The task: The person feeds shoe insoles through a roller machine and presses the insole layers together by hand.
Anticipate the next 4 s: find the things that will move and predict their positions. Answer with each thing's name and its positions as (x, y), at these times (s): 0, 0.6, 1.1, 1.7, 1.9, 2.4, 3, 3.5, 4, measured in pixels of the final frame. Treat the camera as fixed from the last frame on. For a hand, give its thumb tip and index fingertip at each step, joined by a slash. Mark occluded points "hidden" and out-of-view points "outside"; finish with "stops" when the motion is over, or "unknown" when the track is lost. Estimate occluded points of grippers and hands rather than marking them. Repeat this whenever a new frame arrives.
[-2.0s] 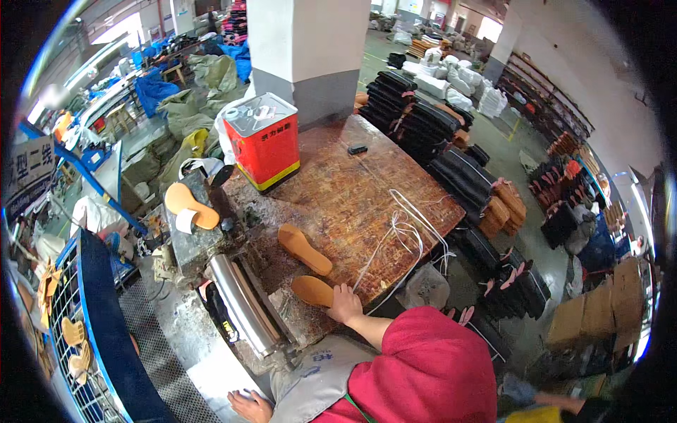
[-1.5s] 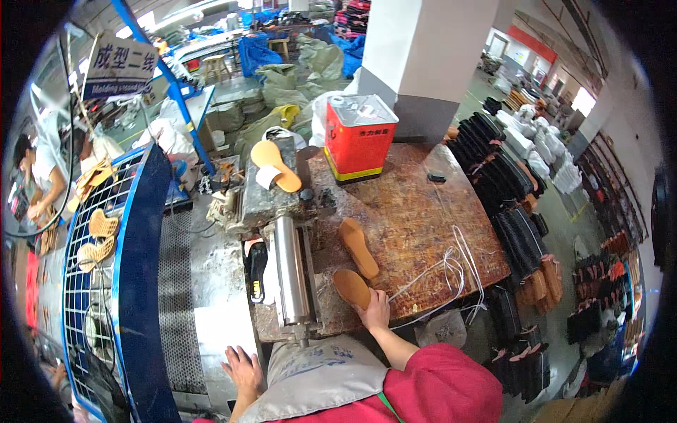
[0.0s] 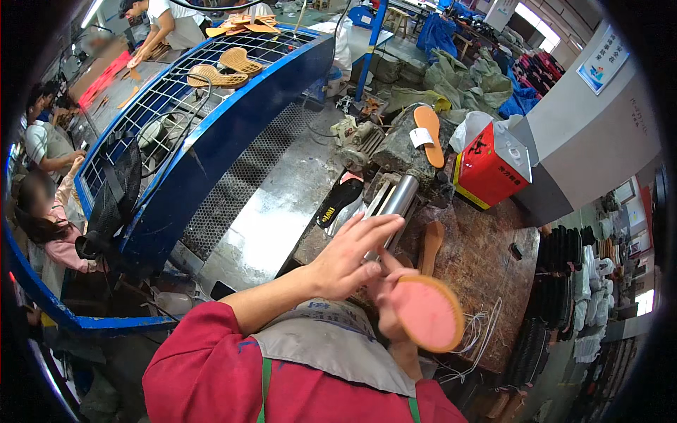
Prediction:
tan insole with pink underside: (418, 304) (433, 247) (395, 223) (345, 193) (330, 197) (271, 237) (237, 234) (221, 224) (216, 225)
tan insole with pink underside: (432, 244) (432, 244) (432, 244) (432, 244) (432, 241) (431, 242) (437, 244) (455, 246) (462, 244)
left hand: (382, 271)/(397, 221) (309, 223)/(310, 204) (326, 219)/(332, 200) (303, 193)/(310, 182) (287, 197)/(287, 193) (253, 255)/(249, 253) (225, 252)/(222, 251) (206, 237)/(203, 237) (199, 238)/(197, 233)
right hand: (378, 290)/(390, 274) (448, 259)/(451, 246) (426, 242)/(425, 227) (422, 272)/(430, 258) (421, 268)/(432, 261) (423, 269)/(436, 264) (445, 264)/(443, 262) (466, 281)/(461, 277) (472, 285)/(467, 282)

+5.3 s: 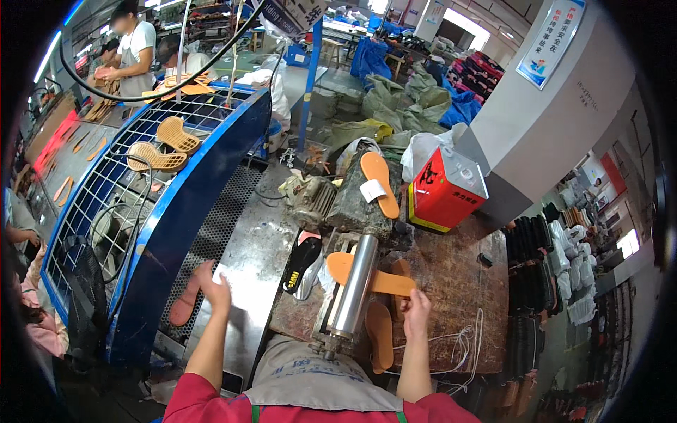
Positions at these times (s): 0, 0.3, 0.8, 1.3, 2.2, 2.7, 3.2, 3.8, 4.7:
tan insole with pink underside: (373, 279) (339, 268) (302, 256) (230, 226) (218, 194) (218, 194) (218, 194) (218, 194) hidden
left hand: (219, 272)/(213, 262) (290, 264)/(297, 251) (260, 259)/(262, 251) (214, 239)/(219, 240) (240, 313)/(230, 295) (240, 331)/(232, 315) (240, 330)/(233, 320) (248, 331)/(237, 319) (251, 331)/(241, 319)
right hand: (415, 288)/(407, 289) (399, 292)/(391, 293) (401, 319)/(396, 319) (399, 328)/(395, 328) (376, 346)/(392, 336) (370, 344)/(387, 337) (373, 338)/(392, 330) (378, 338)/(394, 330) (378, 337)/(394, 331)

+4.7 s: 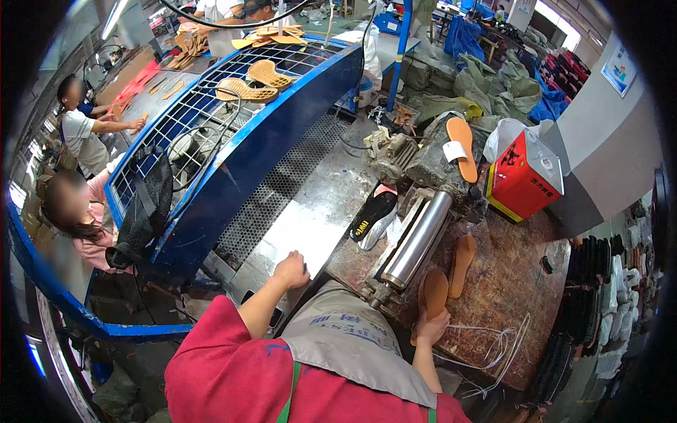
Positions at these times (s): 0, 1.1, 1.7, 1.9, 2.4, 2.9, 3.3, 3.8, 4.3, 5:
tan insole with pink underside: (434, 298) (434, 298) (434, 298) (434, 298) (434, 296) (459, 281) (443, 259) (402, 231) (358, 216) (302, 247)
left hand: (304, 271)/(297, 258) (307, 272)/(300, 262) (304, 272)/(298, 261) (304, 274)/(298, 263) (304, 272)/(297, 263) (301, 270)/(295, 261) (324, 248)/(320, 236) (364, 229)/(370, 217) (317, 213)/(318, 207) (290, 266)/(288, 264)
right hand: (425, 308)/(442, 307) (427, 308)/(444, 305) (424, 307)/(442, 306) (424, 309)/(442, 307) (425, 309)/(442, 307) (458, 297)/(467, 287) (456, 268)/(458, 251) (447, 286)/(457, 274) (450, 286)/(461, 278) (450, 284)/(463, 281)

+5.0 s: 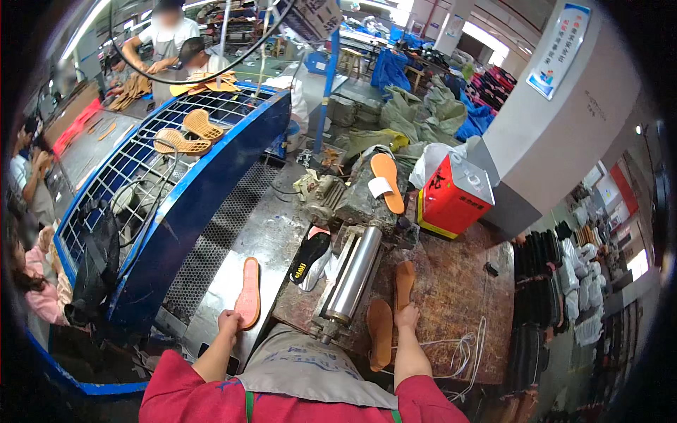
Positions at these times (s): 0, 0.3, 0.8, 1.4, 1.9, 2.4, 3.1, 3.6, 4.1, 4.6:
tan insole with pink underside: (404, 284) (399, 285) (406, 293) (410, 285) (414, 289) (414, 286) (426, 279) (417, 286) (403, 286) (412, 285)
right hand: (398, 309)/(411, 304) (401, 303)/(409, 299) (409, 310)/(412, 304) (433, 308)/(430, 306) (439, 313)/(434, 312) (439, 308)/(436, 307) (439, 311)/(437, 309) (438, 312)/(436, 310) (428, 313)/(425, 313) (443, 313)/(438, 313)

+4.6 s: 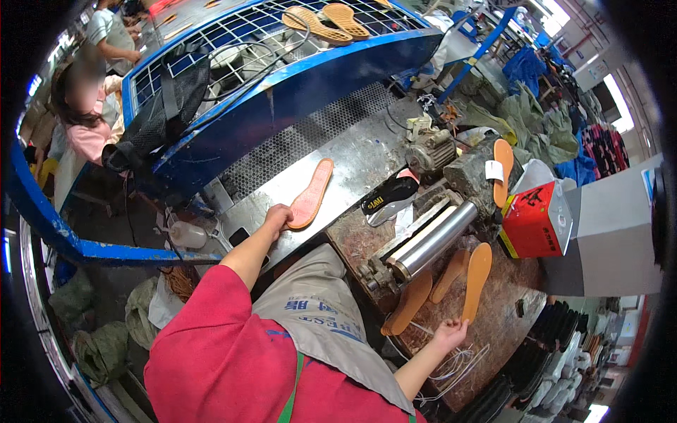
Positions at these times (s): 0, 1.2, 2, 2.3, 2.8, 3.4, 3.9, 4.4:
tan insole with pink underside: (311, 196) (308, 192) (253, 167) (267, 176) (274, 174) (272, 145) stops
tan insole with pink underside: (476, 281) (471, 290) (453, 317) (463, 311) (463, 303) (429, 242) (415, 170) (338, 118)
left hand: (291, 216)/(292, 211) (289, 217)/(289, 211) (236, 173)/(231, 169) (245, 184)/(240, 180) (245, 180)/(240, 178) (348, 179)/(352, 158) (368, 178)/(376, 172) (316, 140)/(313, 137)
right hand: (469, 319)/(464, 316) (472, 326)/(470, 317) (444, 350)/(444, 340) (458, 345)/(457, 335) (486, 327)/(482, 322) (455, 285)/(450, 281) (446, 314)/(446, 311) (433, 335)/(432, 331)

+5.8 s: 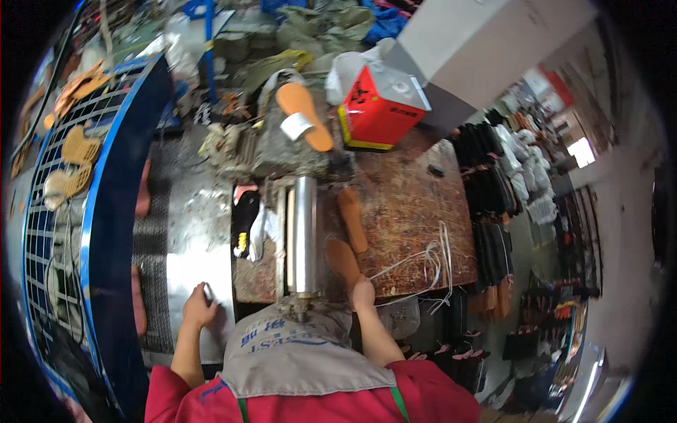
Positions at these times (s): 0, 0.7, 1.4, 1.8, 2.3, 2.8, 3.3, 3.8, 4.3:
tan insole with pink underside: (345, 266) (345, 266) (345, 266) (345, 266) (344, 269) (363, 252) (335, 249) (254, 277) (229, 258)
left hand: (214, 304)/(202, 282) (212, 306)/(203, 289) (213, 306)/(204, 289) (213, 305)/(203, 289) (214, 305)/(204, 290) (218, 304)/(207, 287) (227, 282)/(216, 266) (258, 260)/(257, 249) (213, 266)/(209, 261)
right hand: (357, 283)/(360, 278) (344, 287)/(359, 278) (342, 287)/(358, 279) (343, 288)/(357, 280) (354, 283)/(359, 280) (379, 269)/(385, 257) (375, 237)/(373, 221) (362, 249)/(367, 227) (354, 247)/(363, 231)

